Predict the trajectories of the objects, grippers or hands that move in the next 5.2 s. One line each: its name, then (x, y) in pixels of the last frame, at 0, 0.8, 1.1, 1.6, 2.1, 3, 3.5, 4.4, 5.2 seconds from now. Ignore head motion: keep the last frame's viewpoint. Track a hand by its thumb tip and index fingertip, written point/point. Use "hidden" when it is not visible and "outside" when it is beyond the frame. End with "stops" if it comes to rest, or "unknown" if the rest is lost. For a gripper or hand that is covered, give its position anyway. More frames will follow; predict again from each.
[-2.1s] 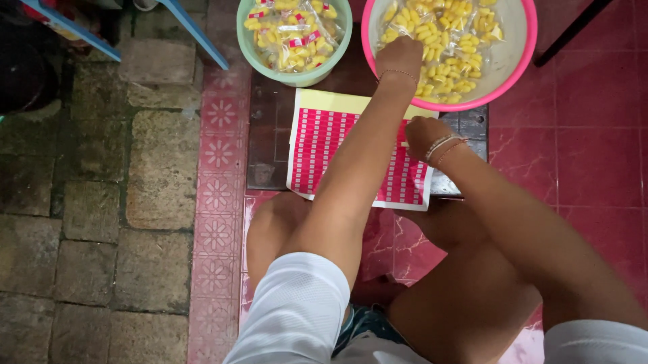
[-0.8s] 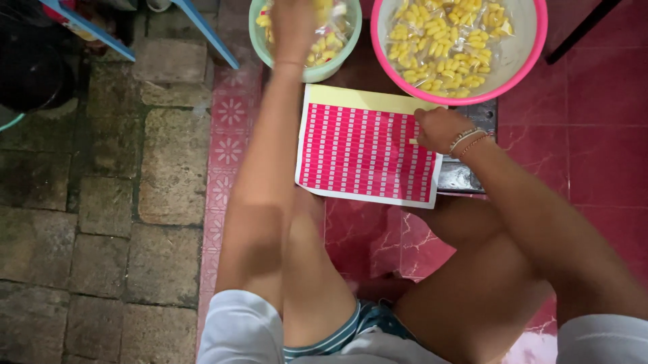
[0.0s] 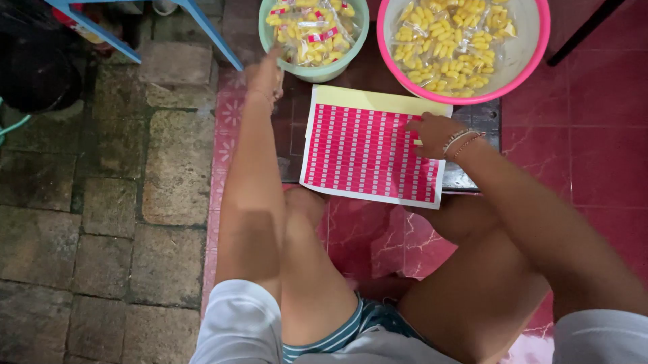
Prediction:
clear packet of yellow snacks: (277, 83) (276, 86) (280, 93) (307, 48) (408, 63) (409, 65) (406, 79) (414, 71) (421, 67)
pale green plastic bowl: (314, 27) (312, 34) (322, 46) (327, 47) stops
small red label sticker: hidden hidden hidden (416, 130) (454, 80) (425, 75) (418, 76) (420, 67) (423, 63)
left hand: (282, 45)/(276, 70) (275, 51)/(278, 70) (285, 65)/(281, 79) (296, 14)/(298, 14) (409, 75)/(412, 50) (411, 80)/(404, 47) (408, 70)/(410, 76) (412, 62)/(415, 69) (420, 73)/(420, 61)
right hand: (415, 153)/(404, 127) (392, 141)/(395, 108) (393, 139)/(395, 105) (405, 137)/(397, 112) (459, 81)/(453, 50) (439, 76)/(425, 40) (425, 79)/(428, 43) (446, 58)/(440, 30) (437, 70)/(438, 61)

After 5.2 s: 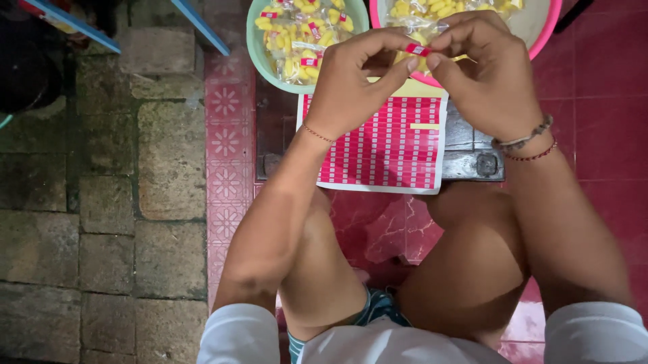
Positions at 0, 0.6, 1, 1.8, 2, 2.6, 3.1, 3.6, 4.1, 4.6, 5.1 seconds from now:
small red label sticker: (417, 50) (414, 54) (421, 59) (421, 67) (419, 67) (418, 64) stops
left hand: (413, 62)/(413, 48) (409, 70)/(413, 53) (407, 71)/(414, 54) (406, 75)/(423, 35) (408, 77)/(425, 37) (413, 72)/(421, 35) (417, 72)/(421, 34) (411, 72)/(420, 34) stops
right hand: (432, 56)/(434, 46) (426, 61)/(427, 52) (432, 69)/(432, 66) (434, 69)/(436, 69) (430, 69)/(433, 68) (432, 65)/(431, 63) stops

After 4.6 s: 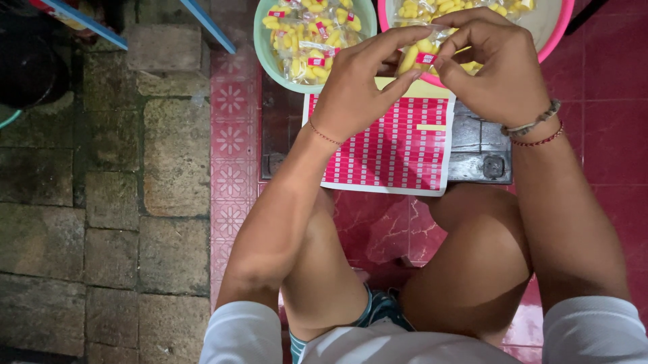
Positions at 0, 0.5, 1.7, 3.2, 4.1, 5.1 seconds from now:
left hand: (421, 71)/(430, 32) (417, 71)/(431, 31) (412, 61)/(417, 42) (412, 63)/(415, 4) (410, 62)/(422, 33) (407, 73)/(432, 42)

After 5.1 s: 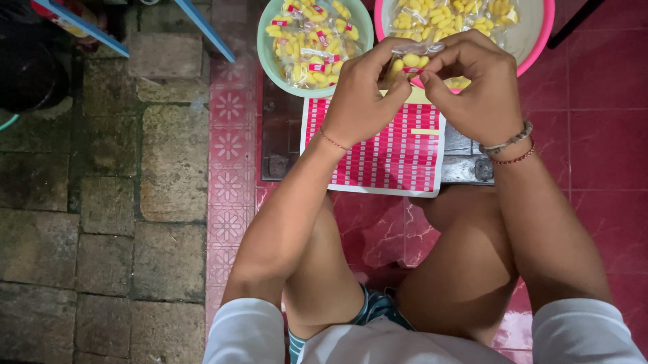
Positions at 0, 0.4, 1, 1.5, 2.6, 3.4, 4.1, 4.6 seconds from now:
clear packet of yellow snacks: (411, 61) (411, 61) (412, 58) (407, 50) (412, 46) (313, 14) (304, 16) (301, 17)
small red label sticker: (412, 70) (412, 70) (408, 63) (405, 56) hidden (321, 8) (307, 17) (303, 17)
left hand: (401, 79)/(424, 51) (399, 83)/(424, 51) (413, 70)/(423, 50) (407, 61)/(414, 33) (409, 64)/(421, 30) (316, 25)/(299, 4) (299, 28)/(294, 11) (296, 27)/(293, 11)
right hand: (427, 74)/(428, 69) (428, 74)/(428, 68) (424, 71)/(426, 66) (429, 81)/(418, 53) (435, 92)/(426, 38) (437, 103)/(409, 77) (417, 127)/(397, 108) (429, 120)/(414, 100)

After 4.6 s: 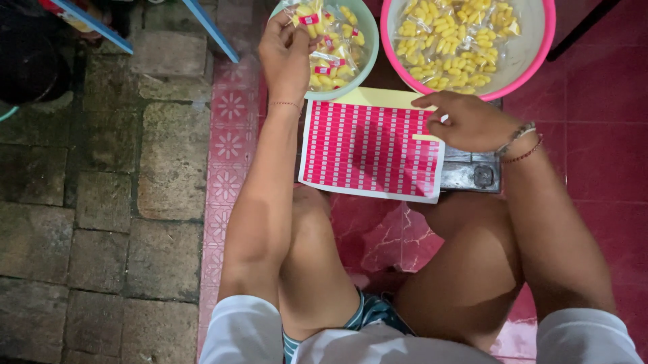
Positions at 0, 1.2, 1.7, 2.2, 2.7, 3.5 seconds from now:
clear packet of yellow snacks: (307, 18) hidden (318, 35) stops
small red label sticker: (309, 19) hidden (319, 29) stops
left hand: (301, 28)/(298, 12) (318, 31)/(312, 7) (397, 64)/(411, 42) (448, 92)/(436, 89) (478, 93)/(447, 101) (477, 93)/(462, 73)
right hand: (429, 123)/(414, 104) (420, 147)/(416, 130) (414, 137)/(415, 132) (420, 135)/(417, 131) (418, 138)/(421, 144) (417, 136)/(416, 140)

